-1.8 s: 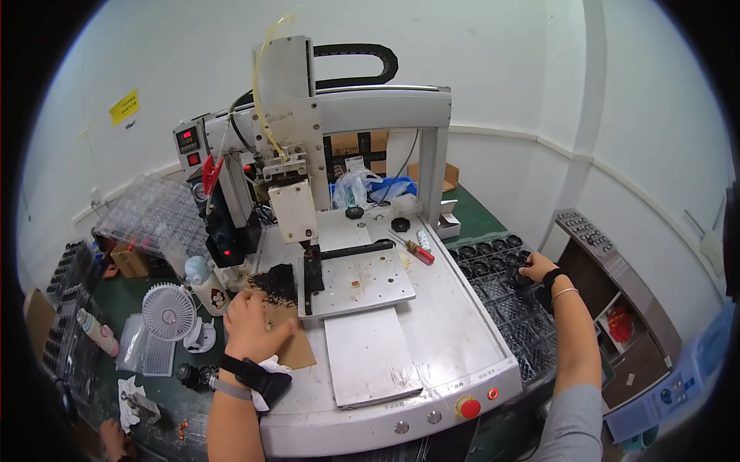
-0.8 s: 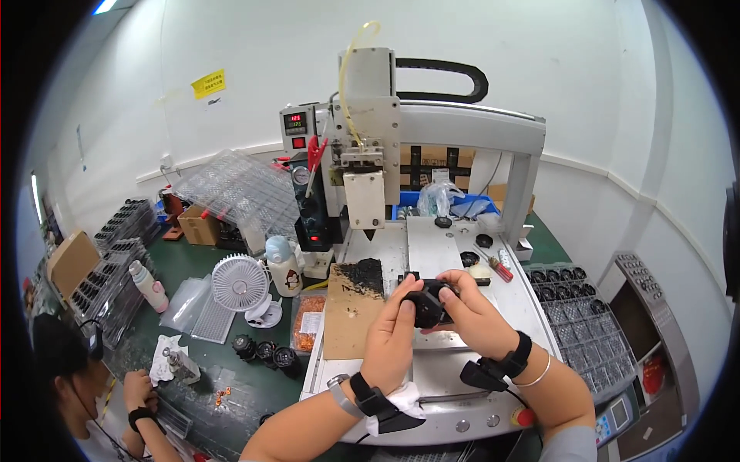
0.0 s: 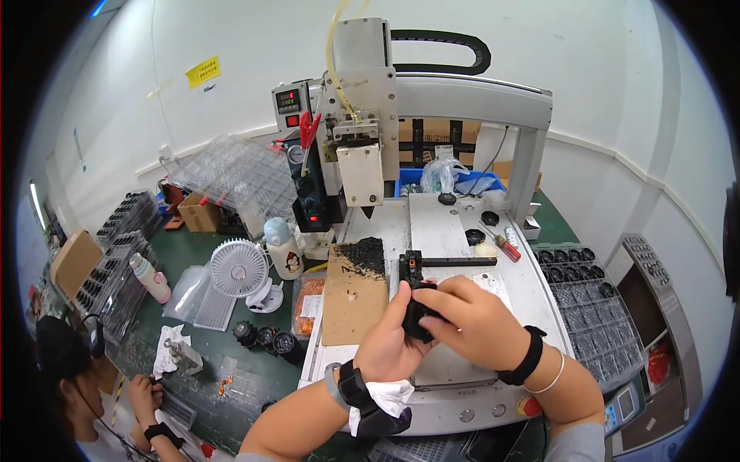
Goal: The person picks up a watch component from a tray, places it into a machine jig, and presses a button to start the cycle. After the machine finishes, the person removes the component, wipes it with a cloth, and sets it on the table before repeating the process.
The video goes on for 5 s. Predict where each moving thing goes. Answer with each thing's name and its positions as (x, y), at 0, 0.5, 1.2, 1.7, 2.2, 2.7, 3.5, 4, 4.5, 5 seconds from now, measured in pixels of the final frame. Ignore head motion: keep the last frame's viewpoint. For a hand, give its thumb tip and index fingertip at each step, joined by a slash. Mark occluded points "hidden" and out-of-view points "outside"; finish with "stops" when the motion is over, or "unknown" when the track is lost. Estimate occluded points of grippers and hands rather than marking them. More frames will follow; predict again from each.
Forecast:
black watch case with orange flex piece: (413, 267) (413, 267) (413, 267) (413, 267) (413, 267) (415, 266) (417, 265) (414, 243) (394, 254) (394, 251)
black round watch case: hidden hidden hidden hidden hidden hidden (447, 279) (439, 267) (430, 256) (417, 275)
black round watch case stack: (421, 314) (422, 311) (428, 310) (437, 314) (438, 318) (523, 257) hidden hidden hidden hidden
left hand: (400, 286)/(438, 285) (391, 286)/(428, 287) (403, 290)/(430, 273) (415, 293)/(429, 267) (423, 305)/(437, 273) (390, 290)/(417, 253) (421, 274)/(406, 270) (414, 260)/(406, 257) (398, 276)/(387, 270) (395, 274)/(384, 268)
right hand: (430, 332)/(425, 289) (431, 338)/(419, 298) (433, 338)/(427, 289) (436, 341)/(428, 292) (428, 342)/(421, 292) (513, 273)/(526, 262) (442, 283)/(432, 273) (440, 264)/(429, 262) (431, 251)/(429, 233) (423, 256)/(427, 255)

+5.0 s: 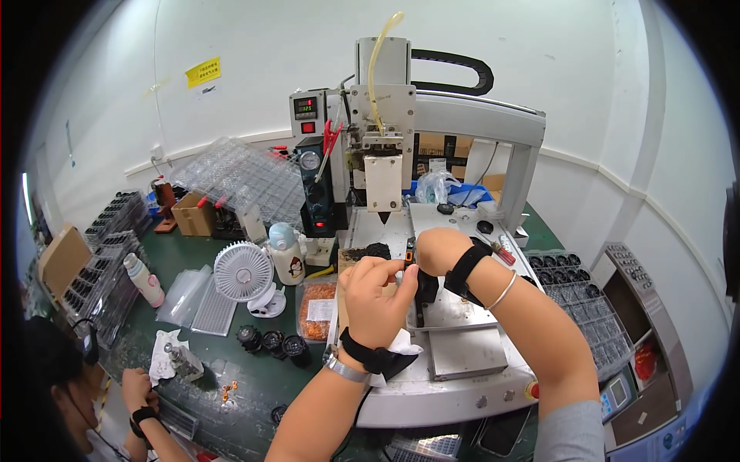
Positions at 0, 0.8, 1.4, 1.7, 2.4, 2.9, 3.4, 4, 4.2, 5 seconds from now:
cardboard sheet with black glue stains: (350, 266) (350, 266) (350, 266) (350, 266) (350, 266) (350, 266) (350, 266) (350, 266) (350, 266) (376, 287)
black watch case with orange flex piece: (410, 254) (410, 264) (429, 285) (446, 310) (450, 322) (247, 410) (288, 416) (276, 410) (278, 418) hidden
left hand: (414, 273)/(404, 269) (415, 280)/(404, 279) (432, 300)/(422, 298) (449, 330)/(438, 325) (452, 338)/(444, 333) (255, 419)/(246, 421) (291, 420)/(281, 415) (286, 425)/(277, 397) (287, 433)/(278, 405) (388, 318)/(370, 284)
right hand: (429, 261)/(431, 260) (426, 247)/(429, 225) outside outside outside (486, 428)/(487, 402) (472, 434)/(484, 397) stops

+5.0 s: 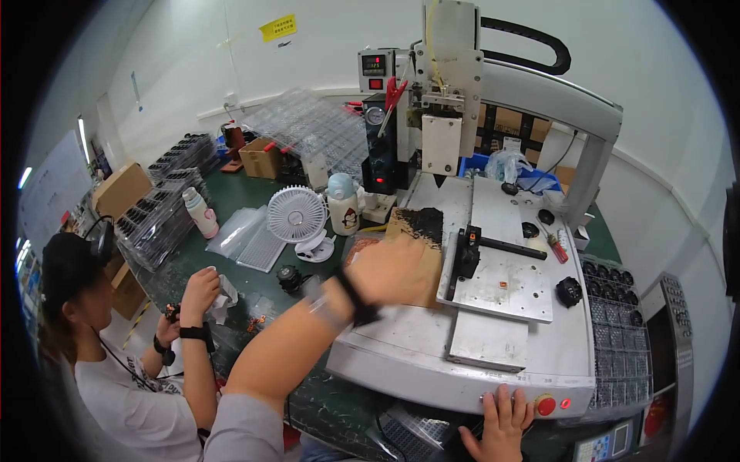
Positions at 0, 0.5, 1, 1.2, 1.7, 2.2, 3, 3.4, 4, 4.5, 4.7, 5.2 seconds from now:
cardboard sheet with black glue stains: (415, 248) (412, 252) (411, 219) (402, 225) (420, 239) (419, 249) (425, 228) (425, 228) (417, 230) (417, 222) (418, 220) (412, 230)
left hand: (420, 283)/(412, 246) (434, 255)/(404, 207) (428, 203)/(390, 180) (420, 210)/(379, 185) (433, 243)/(405, 206) (436, 258)/(408, 225) (441, 222)/(407, 192) (436, 217)/(401, 189) (436, 225)/(403, 191) (432, 217)/(398, 184) (436, 219)/(402, 184) (432, 224)/(398, 192)
right hand: (466, 429)/(487, 398) (459, 436)/(479, 402) (455, 440)/(469, 410) (456, 439)/(469, 409) (460, 436)/(481, 407) (466, 431)/(493, 407) stops

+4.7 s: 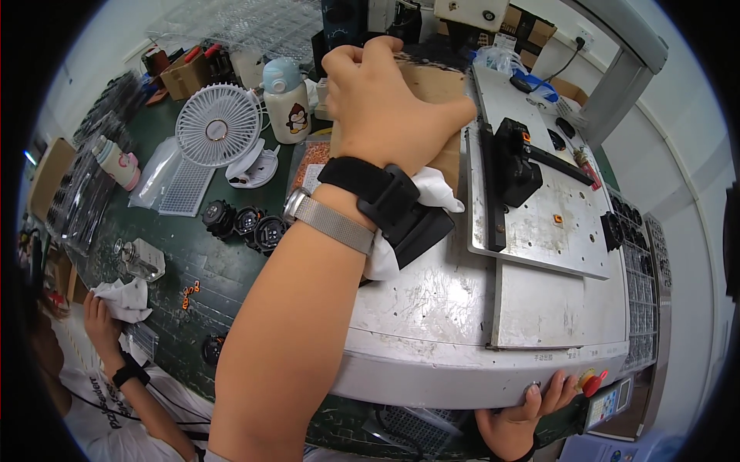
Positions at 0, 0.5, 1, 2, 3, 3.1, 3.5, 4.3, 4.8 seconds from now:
cardboard sheet with black glue stains: (422, 106) (410, 120) (412, 109) (420, 84) (467, 140) (476, 140) (491, 145) (477, 105) (480, 103)
black round watch case: (613, 231) (613, 231) (613, 231) (613, 231) (613, 231) (613, 231) (609, 224) (558, 158) (554, 157)
left hand: (455, 106)/(394, 49) (444, 115)/(384, 65) (444, 102)/(376, 50) (445, 114)/(385, 58) (429, 169)/(386, 114) (433, 167)/(383, 110) (434, 177)/(399, 119) (439, 175)/(411, 129) (438, 172)/(408, 130)
right hand: (485, 402)/(528, 386) (484, 402)/(528, 385) (484, 401)/(529, 385) (485, 397)/(529, 383) (620, 351)/(638, 321) (623, 279)/(635, 235) (609, 231)/(609, 209) (576, 147)/(560, 141) (575, 146)/(561, 139)

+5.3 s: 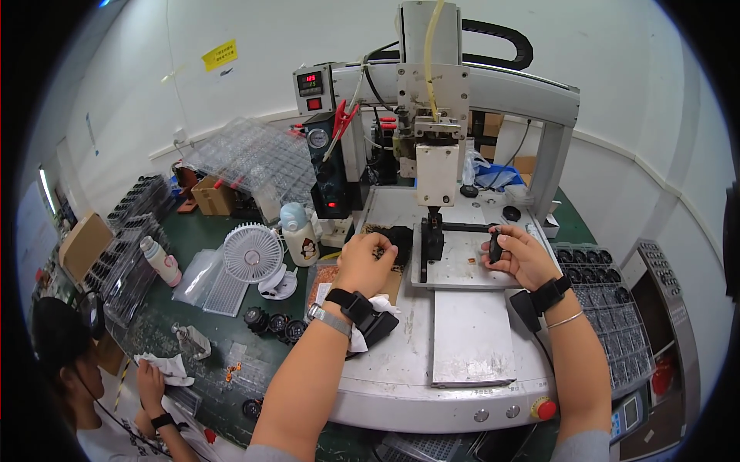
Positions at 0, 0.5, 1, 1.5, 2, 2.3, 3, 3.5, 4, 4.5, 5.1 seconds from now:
black round watch case: (435, 225) (435, 225) (437, 256) (419, 237) (413, 245) (366, 255) (264, 403) (263, 408) (263, 408) hidden hidden
black round watch case: (495, 247) (493, 262) (461, 285) (441, 252) (433, 255) (428, 258) (434, 235) stops
black round watch case: (553, 291) (553, 291) (553, 291) (553, 291) (553, 291) (553, 291) (553, 291) (553, 291) (546, 240) (522, 331) (496, 230)
left hand: (393, 250)/(384, 248) (402, 248)/(393, 247) (442, 264)/(431, 265) (419, 251)/(408, 251) (417, 256)/(405, 258) (371, 269)/(355, 270) (268, 411)/(258, 407) (248, 434)/(259, 424) (260, 429)/(267, 426) (269, 427)/(269, 419) (263, 449)/(296, 422)
right hand: (501, 237)/(494, 232) (485, 252)/(484, 243) (463, 277)/(448, 266) (445, 242)/(450, 241) (431, 260)/(438, 263) (430, 267)/(443, 270) (585, 400)/(603, 377) (552, 325)/(564, 312) (540, 250)/(544, 227) (524, 354)/(578, 234) (503, 218)/(495, 223)

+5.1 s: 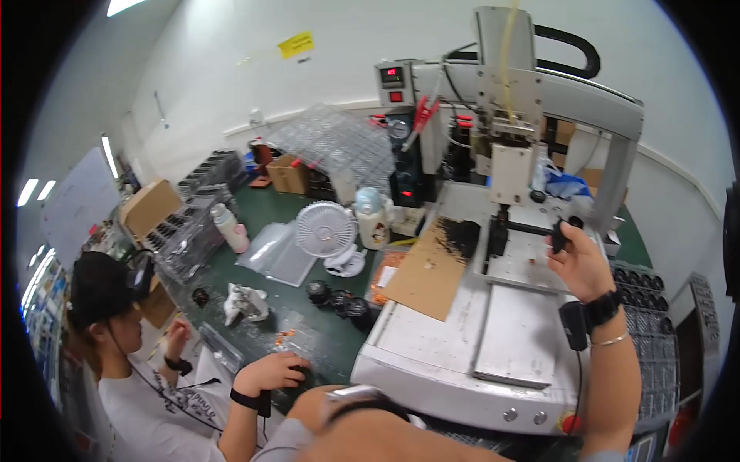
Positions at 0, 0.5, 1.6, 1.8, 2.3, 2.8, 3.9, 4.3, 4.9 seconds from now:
black round watch case: (501, 222) (501, 222) (502, 255) (509, 231) (493, 229) (492, 227) (315, 370) hidden hidden
black round watch case: (560, 237) (544, 245) (521, 283) (524, 284) hidden hidden (501, 225) stops
black round watch case stack: (599, 304) (599, 304) (599, 304) (599, 304) (599, 304) (599, 304) (599, 304) (586, 288) (554, 251)
left hand: (299, 409)/(337, 391) outside (509, 263)/(498, 258) (506, 243)/(499, 240) (501, 255)/(488, 247) (495, 250)/(484, 247) (325, 377)/(315, 367) (537, 410)/(536, 392) (542, 385)/(541, 386)
right hand: (568, 226)/(560, 230) (551, 233)/(545, 236) (525, 272)/(516, 261) (523, 276)/(517, 269) (496, 255)/(501, 255) (495, 259)/(500, 257) (589, 422)/(615, 402) (580, 290)/(593, 276) (558, 244)/(551, 241)

